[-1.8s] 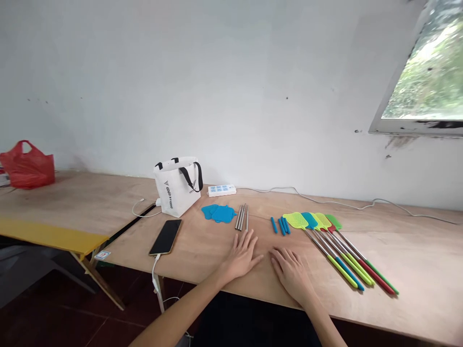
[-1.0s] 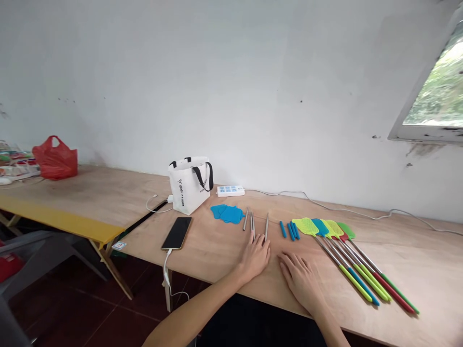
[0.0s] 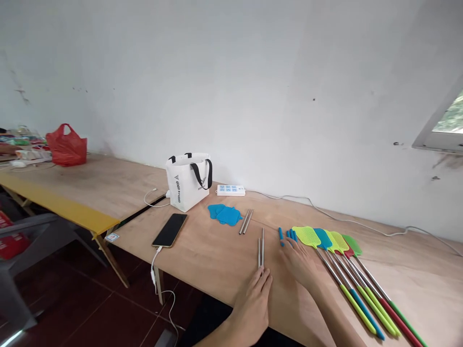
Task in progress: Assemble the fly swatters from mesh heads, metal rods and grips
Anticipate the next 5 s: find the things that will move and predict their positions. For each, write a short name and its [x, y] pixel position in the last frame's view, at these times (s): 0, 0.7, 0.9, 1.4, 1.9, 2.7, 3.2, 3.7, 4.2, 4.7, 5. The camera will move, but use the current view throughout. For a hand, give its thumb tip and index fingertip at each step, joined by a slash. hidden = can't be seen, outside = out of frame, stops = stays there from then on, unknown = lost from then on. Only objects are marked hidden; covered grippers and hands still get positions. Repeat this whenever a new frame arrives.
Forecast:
telescopic metal rod: [263, 251] [266, 261] [265, 269] [264, 267] [266, 272] [256, 263] [255, 259] [258, 261] [255, 259] [249, 267] [247, 268]
telescopic metal rod: [259, 255] [263, 263] [262, 270] [264, 273] [265, 277] [254, 264] [254, 261] [256, 264] [253, 262] [248, 270] [245, 271]
blue handle grip: [281, 236] [268, 237] [267, 243] [275, 256] [270, 261] [271, 264] [272, 264] [273, 267] [274, 265] [273, 270] [269, 270]
blue handle grip: [289, 235] [284, 239] [276, 241] [292, 255] [279, 254] [283, 264] [278, 259] [281, 259] [280, 263] stops
left hand: [266, 300]/[275, 277] [270, 280]/[278, 280] [267, 283]/[274, 282] [268, 282]/[275, 276] [271, 292]/[275, 281] [252, 268]/[268, 266] [251, 262]/[251, 252] [242, 255]/[244, 253] [231, 233]/[229, 220] [237, 224]/[227, 208] [233, 218]/[226, 214]
right hand: [283, 252]/[278, 242] [275, 255]/[266, 246] [277, 260]/[267, 257] [287, 273]/[279, 263] [277, 277]/[270, 262] [280, 276]/[274, 271] [280, 273]/[275, 275] [284, 273]/[276, 260] [284, 272]/[276, 263] [268, 282]/[262, 265] [268, 279]/[261, 266]

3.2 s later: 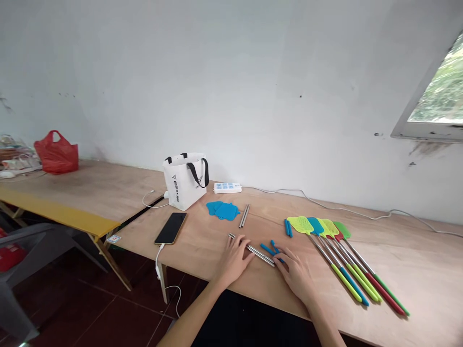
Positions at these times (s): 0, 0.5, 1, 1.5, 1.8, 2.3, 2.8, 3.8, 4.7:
telescopic metal rod: [254, 250] [256, 251] [253, 250] [248, 255] [245, 255] [249, 248] stops
telescopic metal rod: [252, 252] [255, 254] [252, 252] [247, 258] [244, 257] [248, 251] stops
blue mesh swatter head: [227, 211] [227, 211] [227, 211] [229, 211] [227, 209] [226, 207] [223, 203] [216, 226] [215, 226]
left hand: [250, 252]/[250, 243] [241, 246]/[243, 244] [229, 227]/[227, 216] [235, 219]/[225, 205] [231, 214]/[224, 211] [226, 209]/[223, 210] [224, 207]/[221, 211] [216, 228]/[216, 236] [216, 224]/[215, 222]
right hand: [277, 259]/[272, 262] [281, 259]/[273, 249] [281, 258]/[273, 251] [266, 268]/[260, 253] [267, 266]/[259, 255] [267, 265]/[259, 257] [266, 265]/[259, 254] [273, 260]/[266, 253] [273, 260]/[266, 252]

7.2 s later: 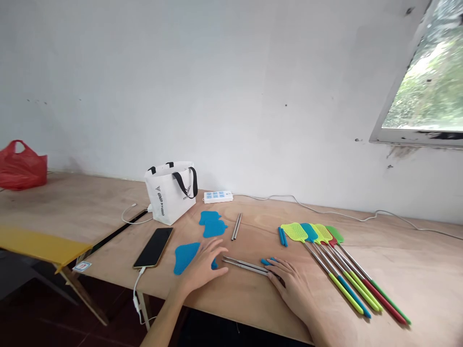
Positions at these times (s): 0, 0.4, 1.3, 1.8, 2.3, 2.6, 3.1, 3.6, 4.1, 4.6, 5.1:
telescopic metal rod: [248, 264] [251, 272] [250, 267] [248, 270] [242, 266] [239, 265] [239, 267] [241, 267] [243, 269] [244, 265] [253, 261]
telescopic metal rod: [247, 267] [251, 275] [248, 272] [246, 273] [247, 272] [247, 274] [245, 272] [245, 272] [247, 277] [245, 270] [252, 265]
blue handle grip: [268, 263] [274, 260] [281, 267] [277, 268] [266, 266] [263, 263] [264, 264] [265, 265] [266, 268] [264, 267] [275, 267]
blue handle grip: hidden hidden hidden [303, 271] [292, 275] [286, 277] [291, 276] [285, 272] [280, 279] [268, 276] [277, 271]
left hand: [226, 268]/[229, 254] [252, 278]/[254, 273] [248, 271]/[248, 272] [248, 272]/[249, 276] [246, 266]/[250, 266] [250, 274]/[250, 274] [248, 270]/[249, 273] [249, 271]/[250, 274] [254, 273]/[254, 278] [250, 272]/[255, 272] [242, 264]/[247, 263]
right hand: [269, 274]/[263, 266] [277, 269]/[269, 263] [286, 267]/[276, 266] [282, 267]/[270, 266] [277, 268]/[271, 265] [285, 268]/[282, 270] [293, 275]/[291, 277] [284, 272]/[280, 272] [278, 276]/[271, 277] [270, 276]/[263, 269] [283, 270]/[278, 271]

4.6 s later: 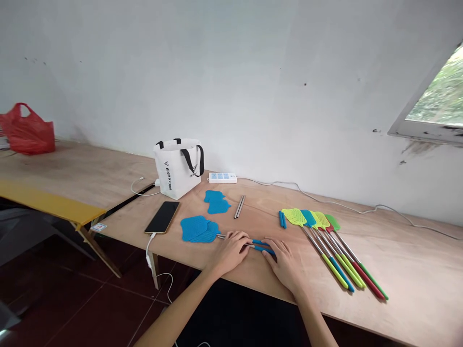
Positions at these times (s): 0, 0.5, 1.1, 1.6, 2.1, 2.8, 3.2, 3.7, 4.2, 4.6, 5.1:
telescopic metal rod: [243, 240] [252, 237] [251, 235] [251, 234] [251, 234] [251, 234] [253, 235] [255, 238] [255, 243] stops
telescopic metal rod: [244, 244] [251, 241] [250, 239] [250, 240] [250, 240] [250, 240] [252, 241] [253, 246] stops
blue handle grip: [263, 243] [273, 243] [273, 242] [273, 239] [272, 238] [272, 238] [275, 241] [276, 243] [275, 246] [278, 247] [280, 249]
blue handle grip: [265, 251] [273, 247] [272, 245] [272, 246] [272, 245] [272, 246] [274, 248] [274, 253] [274, 256] [274, 256] hidden
left hand: [249, 246]/[253, 246] [242, 239]/[246, 238] [232, 237]/[241, 232] [238, 238]/[243, 238] [238, 238]/[243, 238] [238, 238]/[243, 238] [233, 242]/[244, 238] [243, 242]/[247, 244] [246, 246]/[251, 247] [227, 234]/[231, 228] [209, 235]/[207, 220]
right hand: [266, 251]/[261, 244] [279, 247]/[274, 248] [275, 247]/[272, 245] [275, 248]/[269, 241] [273, 249]/[266, 240] [272, 249]/[265, 240] [271, 249]/[264, 242] [268, 251]/[262, 246] [264, 252]/[258, 247] stops

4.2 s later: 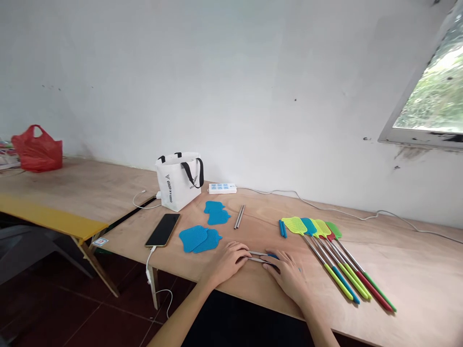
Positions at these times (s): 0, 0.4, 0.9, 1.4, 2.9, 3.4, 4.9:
telescopic metal rod: [256, 254] [253, 252] [253, 253] [253, 253] [264, 247] [262, 247] [277, 261]
blue handle grip: [276, 255] [280, 257] [281, 259] [281, 259] [294, 263] [295, 262] [310, 277]
blue handle grip: [276, 267] [275, 266] hidden hidden [281, 259] stops
blue mesh swatter head: [193, 237] [193, 237] [196, 237] [200, 237] [225, 231] [226, 232] [243, 245]
left hand: [247, 256]/[253, 258] [227, 245]/[232, 238] [210, 246]/[208, 232] [210, 244]/[206, 238] [224, 222]/[224, 221] [226, 224]/[226, 222] [245, 240]/[241, 248]
right hand: [266, 263]/[260, 258] [265, 261]/[258, 257] [265, 260]/[257, 257] [265, 261]/[257, 257] [275, 256]/[267, 247] [275, 257]/[266, 247] [269, 259]/[264, 263]

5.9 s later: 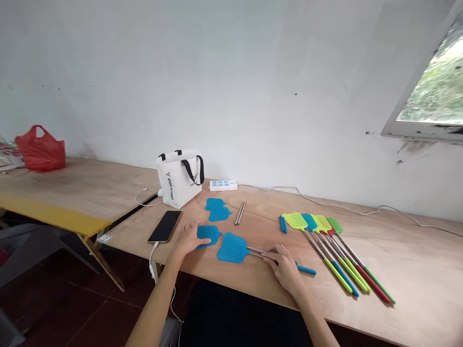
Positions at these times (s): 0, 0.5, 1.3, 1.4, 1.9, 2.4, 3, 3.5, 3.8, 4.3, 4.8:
telescopic metal rod: [258, 251] [262, 254] [266, 253] [264, 253] [265, 252] [274, 243] [268, 244] [265, 246] [264, 248] [268, 254] [272, 257]
blue handle grip: [292, 262] [292, 266] [300, 266] [301, 266] [304, 267] [304, 274] [304, 272] [304, 270] [304, 269] [306, 274] [311, 274]
blue mesh swatter head: [206, 236] [201, 245] [242, 248] [241, 248] [239, 246] [236, 240] [234, 236] [234, 235] [233, 235] [239, 239] [244, 242]
left hand: [210, 239]/[199, 223] [205, 240]/[195, 231] [245, 242]/[241, 242] [245, 243]/[241, 243] [243, 240]/[242, 241] [240, 235]/[237, 238] [235, 228]/[235, 230] [235, 228]/[234, 232] [236, 228]/[234, 232] [243, 233]/[239, 240] [249, 238]/[242, 247]
right hand: [266, 256]/[259, 256] [267, 255]/[260, 251] [268, 252]/[271, 258] [268, 252]/[274, 258] [269, 251]/[275, 258] [279, 246]/[281, 255] [275, 251]/[267, 243] [273, 253]/[264, 244] [271, 255]/[262, 248] [270, 257]/[263, 253] [272, 256]/[265, 259]

